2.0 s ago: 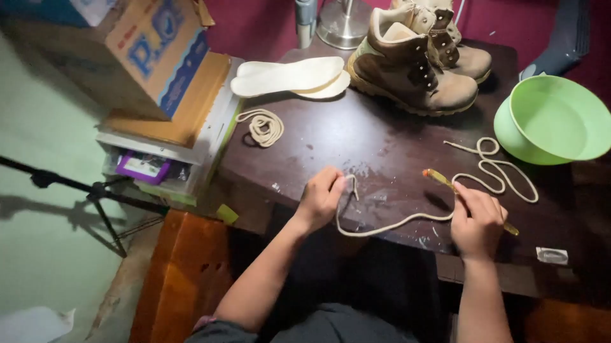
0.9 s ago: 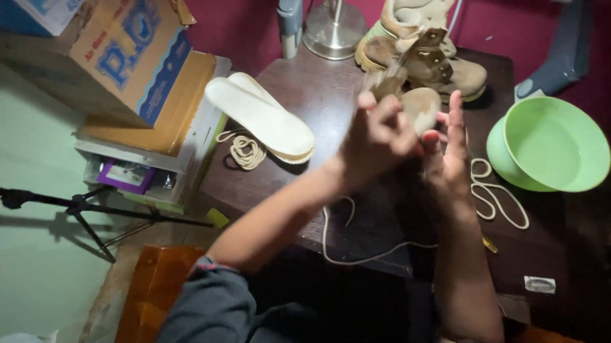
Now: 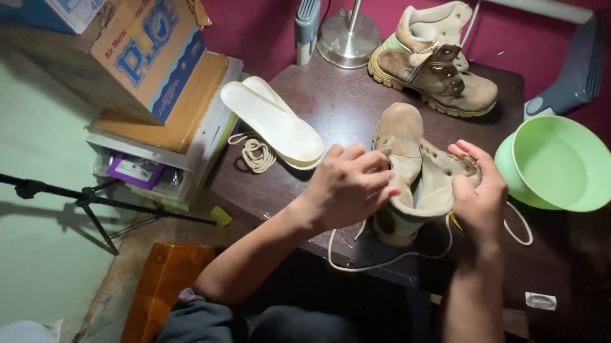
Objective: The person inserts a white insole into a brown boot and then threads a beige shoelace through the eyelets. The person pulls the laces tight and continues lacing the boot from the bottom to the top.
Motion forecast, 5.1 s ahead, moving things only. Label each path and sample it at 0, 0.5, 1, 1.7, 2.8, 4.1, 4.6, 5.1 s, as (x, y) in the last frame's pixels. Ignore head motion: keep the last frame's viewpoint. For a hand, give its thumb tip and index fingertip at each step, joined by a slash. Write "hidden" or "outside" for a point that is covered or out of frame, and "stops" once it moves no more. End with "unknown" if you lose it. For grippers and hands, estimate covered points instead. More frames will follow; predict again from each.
brown boot: (409, 173) (410, 175) (410, 175) (410, 191) (414, 166) (401, 153) (411, 158) (401, 159)
white insole: (272, 123) (278, 127) (352, 75) (594, 183) (469, 210) (414, 166) (478, 171) (448, 166)
left hand: (400, 192)/(384, 183) (285, 157)/(305, 118) (342, 91)/(309, 34) (414, 196)/(431, 188) (399, 99)/(389, 117) (367, 150)/(382, 131) (360, 184)/(389, 128) (363, 183)/(390, 129)
right hand: (462, 180)/(460, 145) (465, 220)/(498, 186) (500, 251)/(557, 213) (566, 254)/(512, 202) (521, 278)/(501, 244) (433, 204)/(438, 180) (432, 179)/(426, 184) (432, 161)/(419, 157)

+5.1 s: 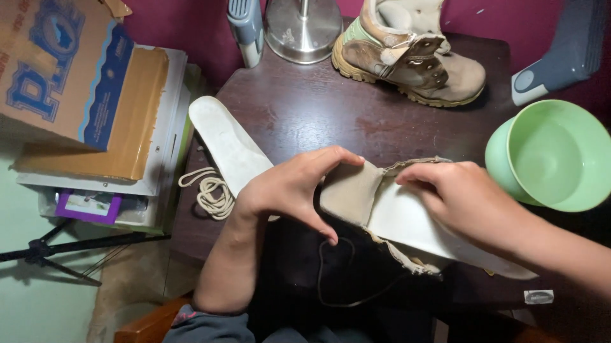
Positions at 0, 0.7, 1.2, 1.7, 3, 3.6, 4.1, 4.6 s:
brown boot: (377, 205) (390, 216) (387, 216) (389, 214) (398, 214) (400, 211) (412, 218) (390, 203)
white insole: (434, 227) (455, 211) (461, 214) (414, 216) hidden hidden hidden hidden
left hand: (335, 244)/(359, 166) (342, 253)/(356, 183) (343, 251)/(350, 187) (342, 247)/(348, 188) (345, 246)/(365, 177) (342, 246)/(366, 181) (419, 261)/(411, 197) (382, 184)/(396, 171)
right hand: (412, 190)/(397, 183) (475, 219)/(478, 225) (447, 214)/(420, 200) (418, 244)/(430, 220) (421, 225)/(402, 234) (406, 210)/(404, 219) (411, 287)/(434, 250) (424, 258)/(436, 247)

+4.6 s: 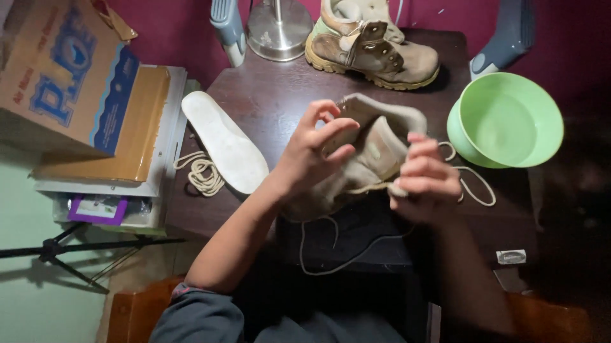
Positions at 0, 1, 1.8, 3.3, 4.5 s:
brown boot: (358, 162) (351, 140) (351, 140) (340, 148) (356, 140)
beige shoelace: (382, 239) (393, 238) (346, 248) (343, 250) (349, 248)
left hand: (347, 143)/(354, 126) (322, 234)/(316, 217) (318, 236)/(319, 237) (324, 185)/(319, 185) (325, 177)/(327, 174)
right hand: (383, 199)/(393, 189) (354, 243)/(354, 241) (344, 228)/(344, 226) (351, 179)/(342, 169) (346, 179)/(337, 163)

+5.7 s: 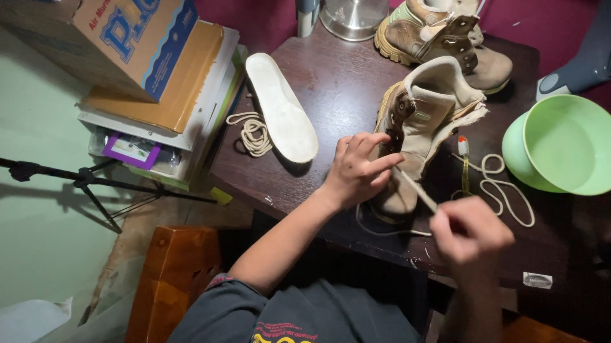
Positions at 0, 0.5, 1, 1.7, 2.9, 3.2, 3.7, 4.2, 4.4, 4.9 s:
beige shoelace: (425, 205) (442, 227) (449, 209) (449, 209) (448, 222) (442, 226) (441, 224) (442, 210) (440, 213) (434, 209)
yellow toothbrush: (466, 176) (466, 176) (469, 180) (372, 196) (337, 110) stops
left hand: (388, 167)/(400, 158) (394, 178)/(389, 170) (451, 249)/(459, 252) (375, 198)/(380, 180) (421, 175)/(422, 172) (420, 165)/(419, 164) (422, 158)/(418, 165) (416, 154)/(411, 161) (414, 153)/(413, 156) (383, 189)/(378, 188)
right hand: (442, 210)/(439, 220) (495, 183)/(487, 170) (464, 200)/(472, 181) (373, 229)/(384, 214) (459, 172)/(456, 171) (439, 175)/(440, 172) (434, 170)/(432, 168) (412, 191)/(440, 170) (417, 191)/(437, 173) (407, 183)/(401, 173)

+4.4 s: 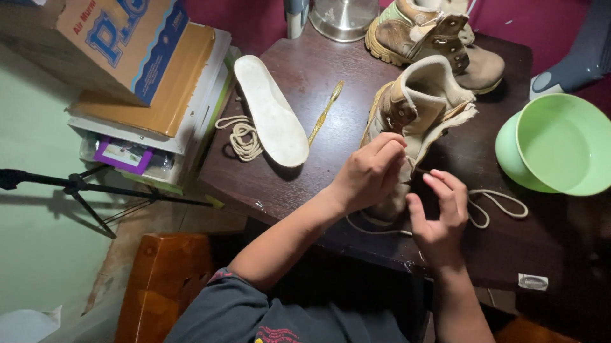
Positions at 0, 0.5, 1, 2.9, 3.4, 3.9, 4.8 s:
beige shoelace: (430, 217) (424, 212) (422, 211) (423, 175) (454, 116) (478, 72) (453, 134)
left hand: (402, 156)/(402, 159) (373, 193)/(367, 192) (391, 186)/(412, 180) (409, 226)/(404, 191) (402, 225)/(406, 189) (366, 203)/(347, 190) (352, 231)/(361, 229)
right hand: (407, 194)/(426, 176) (397, 186)/(390, 176) (403, 177)/(394, 175) (436, 136)/(506, 91) unknown

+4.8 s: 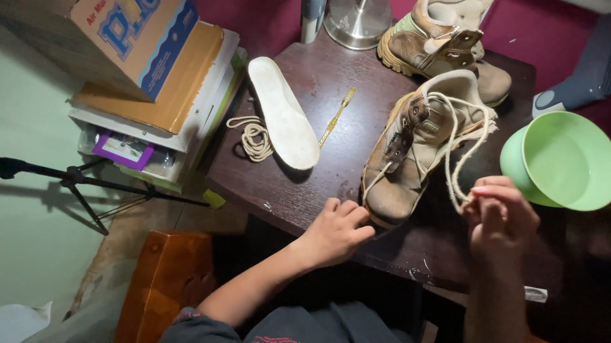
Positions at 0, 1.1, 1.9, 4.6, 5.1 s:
brown boot: (418, 145) (414, 142) (431, 147) stops
beige shoelace: (458, 143) (477, 122) (483, 112) (436, 129) (386, 231)
left hand: (355, 234)/(364, 232) (392, 237)/(391, 233) (424, 155)/(434, 158) (562, 205)/(547, 233) (243, 266)/(265, 264)
right hand: (486, 192)/(476, 198) (599, 105)/(587, 112) (595, 74)/(590, 78) (505, 199)/(491, 159) (482, 234)/(475, 226)

